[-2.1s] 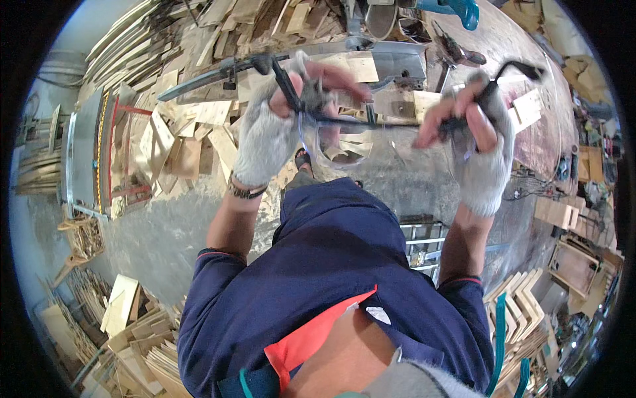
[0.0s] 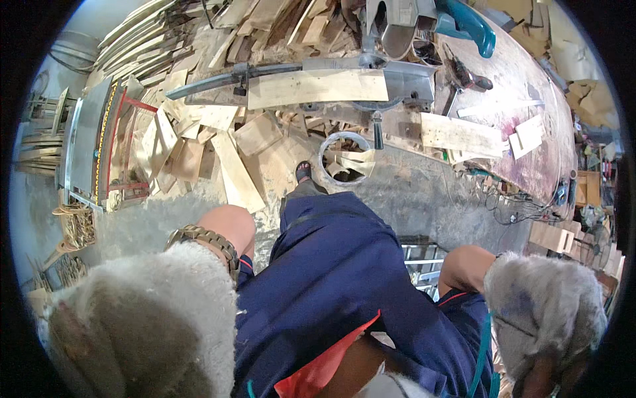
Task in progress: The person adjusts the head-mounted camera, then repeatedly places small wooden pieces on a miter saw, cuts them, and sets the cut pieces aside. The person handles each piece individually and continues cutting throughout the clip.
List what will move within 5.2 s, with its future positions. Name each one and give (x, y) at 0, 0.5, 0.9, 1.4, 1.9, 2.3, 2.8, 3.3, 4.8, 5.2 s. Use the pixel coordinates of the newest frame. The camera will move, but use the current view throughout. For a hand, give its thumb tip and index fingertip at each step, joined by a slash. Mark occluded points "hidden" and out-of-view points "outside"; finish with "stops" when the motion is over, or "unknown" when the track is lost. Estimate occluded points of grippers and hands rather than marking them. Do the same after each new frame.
miter saw head with teal handle: (422, 22) (419, 4) (421, 9) (417, 53) (413, 61) (413, 64) (411, 71) (407, 60) (422, 4) (422, 4)
light wooden plank: (318, 88) (318, 80) (323, 83) (316, 87) (310, 86) (311, 87) (310, 87) (310, 84) (307, 136) (380, 161)
left hand: outside (353, 107)/(355, 81) (352, 89)/(359, 71) (346, 92)/(349, 72) (346, 93)/(350, 72) (345, 96)/(349, 74) (343, 97)/(348, 74) (342, 94)/(347, 73) (292, 155)/(291, 150) (376, 156)/(376, 143)
right hand: (548, 353)/(571, 353) (475, 10)/(478, 3) (458, 15)/(457, 11) (433, 103)/(440, 96) (425, 117)/(434, 112) (422, 118)/(431, 113) (417, 129)/(433, 115) (420, 109)/(433, 99) (348, 179)/(359, 167) (358, 191)/(354, 180)

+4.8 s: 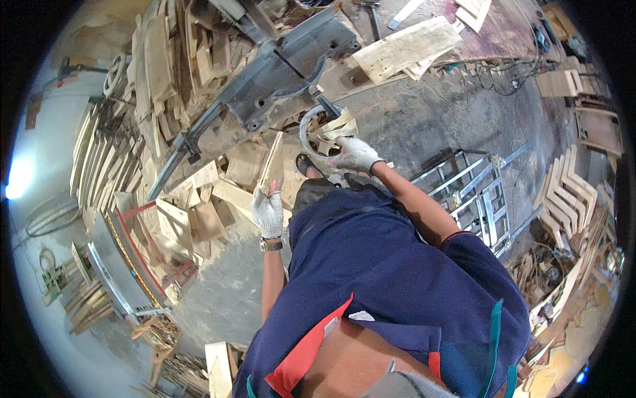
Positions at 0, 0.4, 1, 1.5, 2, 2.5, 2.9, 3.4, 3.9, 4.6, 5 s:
miter saw head with teal handle: (234, 12) (234, 12) (234, 12) (234, 12) (234, 12) (234, 12) (234, 12) outside outside outside outside
light wooden plank: (270, 164) (344, 136) (474, 4) (489, 21) stops
light wooden plank: (405, 49) (405, 49) (405, 49) (400, 51) (351, 85) (262, 96) (256, 100) (244, 108) (238, 116) (251, 103) (229, 139)
left hand: (273, 185)/(269, 181) (338, 138)/(331, 126) (289, 170)/(276, 156) (304, 177)/(285, 158) (317, 130)/(311, 116) (226, 131)/(229, 133) (282, 118)/(269, 92) (261, 109)/(258, 87) (254, 112)/(251, 95) (248, 129)/(244, 116) (251, 151)/(249, 146)
right hand: (337, 164)/(340, 147) (352, 170)/(342, 163) (472, 32)/(469, 34) (363, 75)/(364, 80) (343, 143)/(336, 151) (394, 129)/(389, 135) outside outside outside outside outside

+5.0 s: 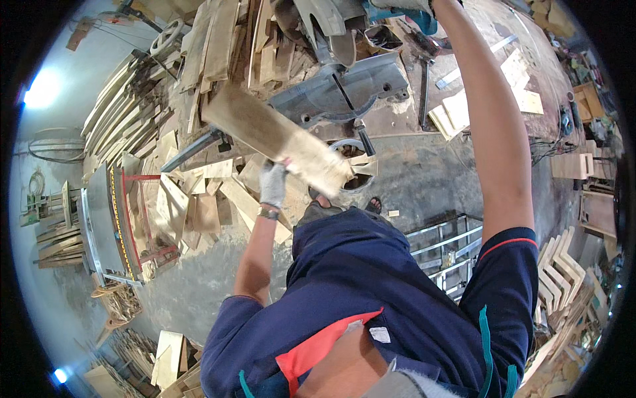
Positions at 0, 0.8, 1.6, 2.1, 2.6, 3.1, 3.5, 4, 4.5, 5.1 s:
miter saw head with teal handle: (346, 18) (344, 15) (356, 31) (362, 49) (368, 54) (369, 58) (371, 61) (369, 62) (370, 67) (355, 27)
light wooden plank: (278, 139) (310, 116) (293, 118) (293, 120) (290, 122) (290, 122) (290, 123) (290, 123) (289, 122) (295, 121)
left hand: (283, 158)/(282, 154) (329, 128)/(320, 101) (318, 125)/(307, 101) (313, 116)/(307, 100) stops
right hand: outside outside (399, 39)/(399, 31) (407, 89)/(410, 77) (404, 108)/(409, 100) (404, 114)/(408, 107) (403, 117)/(408, 108) (401, 117)/(406, 107) (397, 121)/(403, 111) (407, 38)/(413, 35)

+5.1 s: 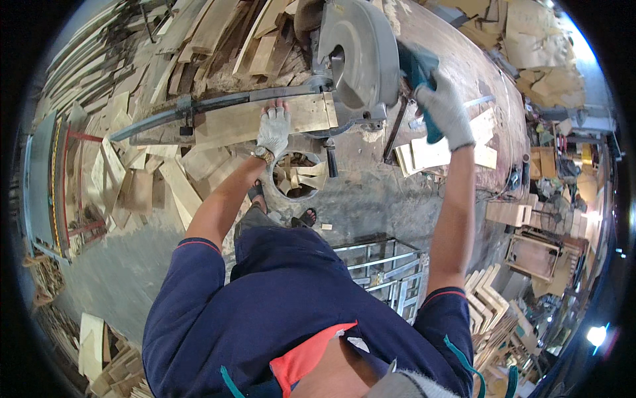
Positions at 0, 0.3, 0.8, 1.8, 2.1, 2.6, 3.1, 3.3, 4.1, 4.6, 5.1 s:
miter saw head with teal handle: (378, 60) (378, 44) (390, 41) stops
light wooden plank: (263, 121) (266, 153) (246, 165) (367, 172) (468, 132) (479, 131) stops
short pale wooden board: (430, 152) (430, 152) (430, 152) (430, 152) (430, 152) (423, 146) (403, 170) (404, 164) (422, 119) stops
notched pale wooden planks: hidden hidden hidden hidden hidden (426, 145) (426, 145) (426, 145) (424, 150) (418, 148) (418, 166)
left hand: (281, 126)/(284, 105) (282, 159)/(286, 143) (240, 184)/(234, 185) (345, 183)/(342, 156) (327, 194)/(324, 177) (295, 201)/(289, 189) (303, 213)/(296, 201) (307, 208)/(301, 195) (313, 209)/(308, 196) (312, 205)/(309, 190) (333, 200)/(337, 174)
right hand: (417, 87)/(421, 84) (457, 64)/(435, 62) (331, 128)/(341, 126) (360, 197)/(364, 183) (483, 154)/(470, 150) (423, 156)/(419, 159) (405, 178)/(403, 180) (408, 171)/(406, 173) (397, 164)/(394, 166) (390, 160)/(386, 162) (413, 175)/(407, 180)

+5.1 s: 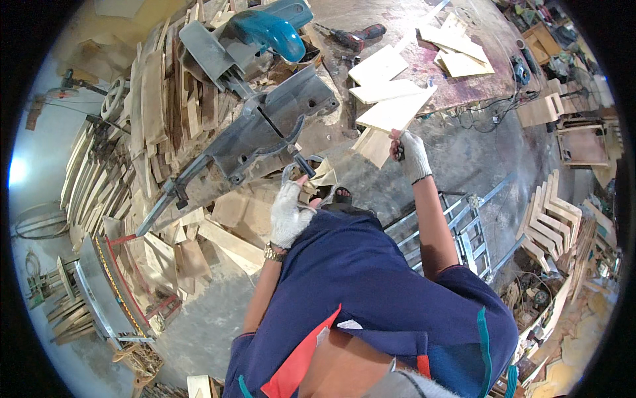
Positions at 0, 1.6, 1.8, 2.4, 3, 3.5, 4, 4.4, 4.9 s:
short pale wooden board: (379, 67) (379, 67) (379, 67) (379, 67) (379, 67) (379, 67) (379, 67) (388, 58) (398, 87)
notched pale wooden planks: (394, 117) (313, 165) (300, 154) (278, 130) (276, 129) (270, 138) (268, 127) stops
left hand: (316, 200)/(305, 176) (290, 193)/(285, 178) (262, 174)/(260, 171) (237, 167)/(230, 167) (246, 165)/(235, 163) (248, 182)/(232, 173) (239, 181)/(224, 176) (246, 194)/(223, 188) (268, 213)/(250, 212)
right hand: (393, 129)/(392, 138) (314, 186)/(320, 179) (343, 160)/(357, 146) (330, 115)/(335, 102) (321, 107)/(322, 99) (320, 121)/(318, 113) (308, 117)/(304, 106) (341, 70)/(346, 68) (382, 79)/(383, 71)

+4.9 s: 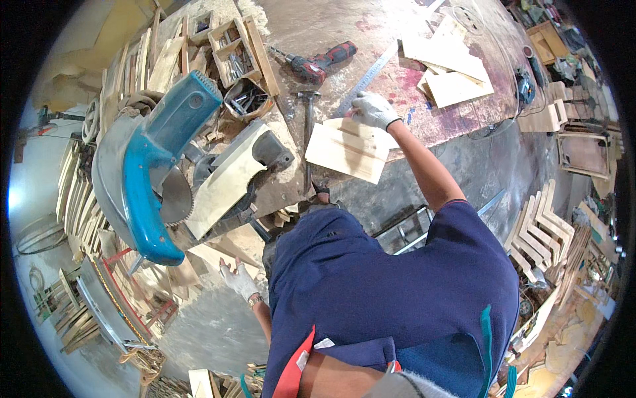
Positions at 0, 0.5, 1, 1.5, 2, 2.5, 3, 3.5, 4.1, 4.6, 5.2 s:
long steel ruler: (383, 62) (378, 60) (382, 59) (378, 43) (364, 49) (309, 122) (215, 221) (214, 177) (222, 169) (210, 182) (186, 211)
left hand: (236, 259)/(220, 257) (239, 257)/(223, 254) (245, 259)/(230, 257) (246, 254)/(230, 252) (248, 256)/(233, 255) (262, 234)/(250, 223) (221, 234)/(227, 228) (192, 207)/(192, 210) (196, 204)/(196, 208) (197, 204)/(196, 206) (218, 199)/(206, 195)
right hand: (351, 112)/(354, 100) (350, 69)/(365, 70) (365, 63)/(371, 74) (358, 59)/(361, 61) (338, 75)/(339, 63) (315, 142)/(312, 137) (280, 162)/(268, 154) (309, 88)/(302, 81) (312, 81)/(304, 70) (165, 333)/(115, 358) (241, 362)/(221, 360)

